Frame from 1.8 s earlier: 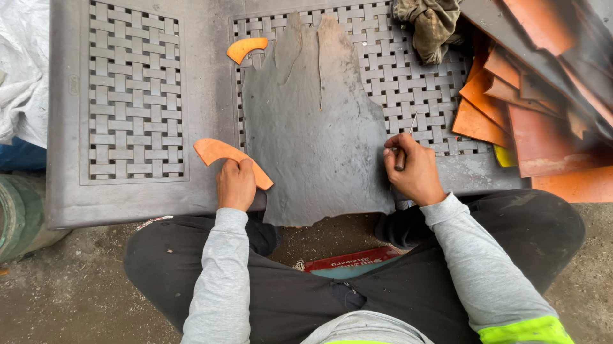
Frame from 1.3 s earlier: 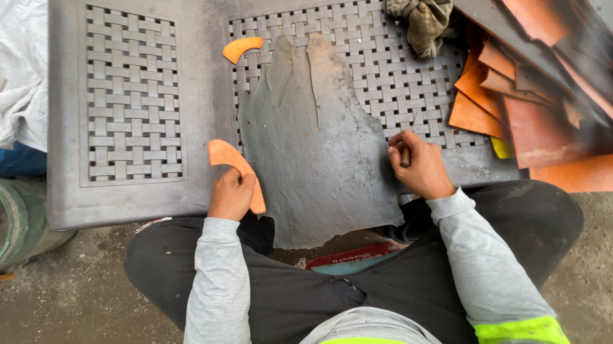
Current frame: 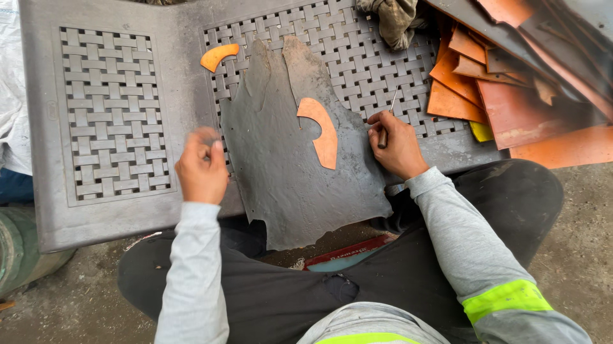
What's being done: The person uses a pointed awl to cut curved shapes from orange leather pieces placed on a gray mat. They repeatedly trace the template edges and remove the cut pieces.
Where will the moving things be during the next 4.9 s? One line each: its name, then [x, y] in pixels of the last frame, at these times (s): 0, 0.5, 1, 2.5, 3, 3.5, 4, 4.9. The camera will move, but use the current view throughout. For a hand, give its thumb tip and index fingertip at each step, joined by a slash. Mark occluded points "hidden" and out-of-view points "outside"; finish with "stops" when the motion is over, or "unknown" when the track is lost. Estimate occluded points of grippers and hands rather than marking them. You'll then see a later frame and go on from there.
large curved pale orange template: [326, 128] [326, 128] [326, 128] [314, 103] stops
awl with wooden handle: [387, 122] [386, 125] [383, 145] [344, 113] [342, 115] [340, 117] [339, 119] [359, 110]
left hand: [223, 144]/[220, 145] [179, 305]/[132, 310] [197, 245]/[190, 239] [270, 126]/[284, 98] [272, 125]/[283, 99] [268, 128]/[284, 101] stops
right hand: [371, 131]/[371, 121] [369, 134]/[368, 125] [367, 156]/[366, 148] [331, 141]/[325, 121] [326, 144]/[322, 121] [323, 149]/[319, 126] [320, 152]/[318, 128] [338, 126]/[342, 107]

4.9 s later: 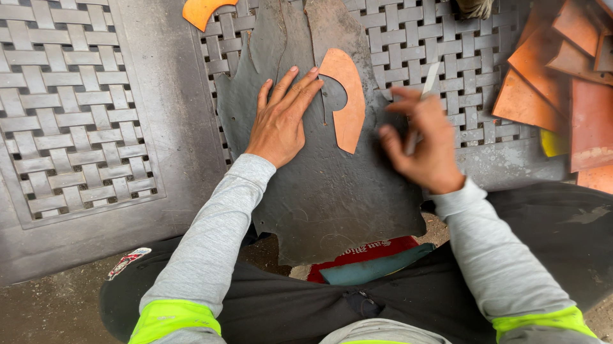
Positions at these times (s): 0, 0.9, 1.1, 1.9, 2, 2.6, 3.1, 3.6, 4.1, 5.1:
large curved pale orange template: [354, 97] [353, 97] [352, 96] [352, 96] [352, 96] [352, 96] [351, 98] [350, 96] [350, 95] [346, 84]
awl with wooden handle: [420, 115] [385, 118] [385, 117] [384, 116] [385, 115] [385, 126] [374, 127] [379, 118] [377, 122] [378, 12]
left hand: [291, 114]/[320, 84] [289, 114]/[317, 81] [290, 115]/[318, 82] [292, 112]/[318, 82] [292, 112]/[318, 82] [274, 100]/[294, 60] [305, 121]/[325, 91] [339, 140]/[337, 101] [340, 146]/[344, 95] [338, 141]/[340, 78]
right hand: [387, 130]/[397, 108] [357, 160]/[358, 121] [357, 158]/[358, 121] [357, 157]/[358, 121] [357, 157]/[358, 122] [355, 159]/[366, 128] [363, 150]/[355, 127] [366, 141]/[362, 127] [356, 147]/[355, 125] [366, 5]/[357, 17]

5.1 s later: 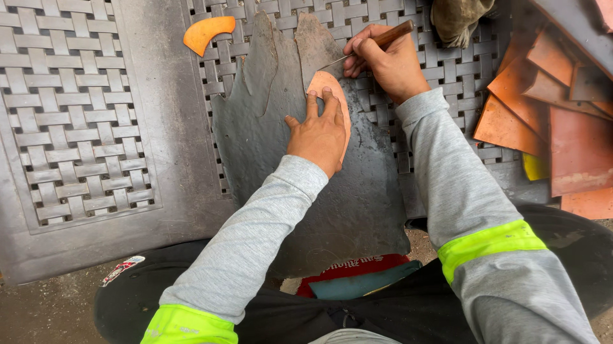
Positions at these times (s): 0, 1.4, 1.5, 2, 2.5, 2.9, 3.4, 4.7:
large curved pale orange template: [340, 111] [344, 117] [345, 117] [348, 120] [349, 119] [349, 118] [347, 116] [354, 138]
awl with wooden handle: [369, 46] [386, 109] [388, 119] [385, 161] [369, 198] [382, 226] [324, 208] [321, 195]
left hand: [333, 165]/[335, 105] [333, 168]/[337, 105] [335, 168]/[338, 105] [339, 167]/[340, 99] [342, 165]/[343, 100] [336, 158]/[343, 103] [345, 112]/[346, 99] [349, 110]/[355, 90]
right hand: [357, 40]/[350, 50] [378, 103]/[365, 112] [380, 112]/[367, 121] [378, 153]/[364, 159] [362, 189]/[351, 191] [373, 213]/[358, 209] [313, 193]/[319, 180] [314, 185]/[324, 182]

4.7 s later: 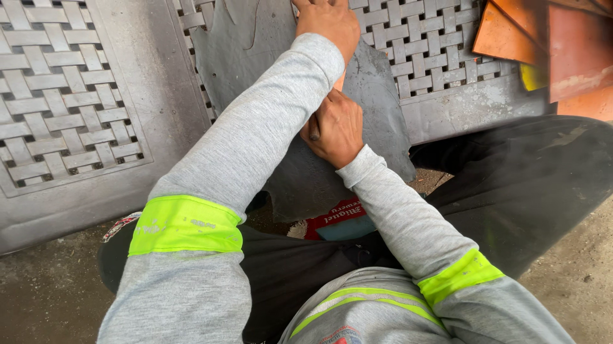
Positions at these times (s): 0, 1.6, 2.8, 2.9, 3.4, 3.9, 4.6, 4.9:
large curved pale orange template: [341, 72] [333, 31] [337, 26] [338, 31] [333, 37] [333, 40] [337, 39] [339, 42]
awl with wooden handle: [314, 124] outside outside outside [354, 9] [354, 13] outside outside
left hand: [333, 43]/[337, 20] [348, 56]/[333, 28] [339, 55]/[334, 20] [332, 75]/[330, 19] [328, 84]/[301, 2] [327, 86]/[302, 6] [329, 81]/[302, 2] [330, 85]/[304, 9]
right hand: [305, 114]/[316, 110] outside outside outside [344, 5]/[345, 12] [345, 7]/[346, 14] [330, 2]/[343, 7] [306, 3]/outside

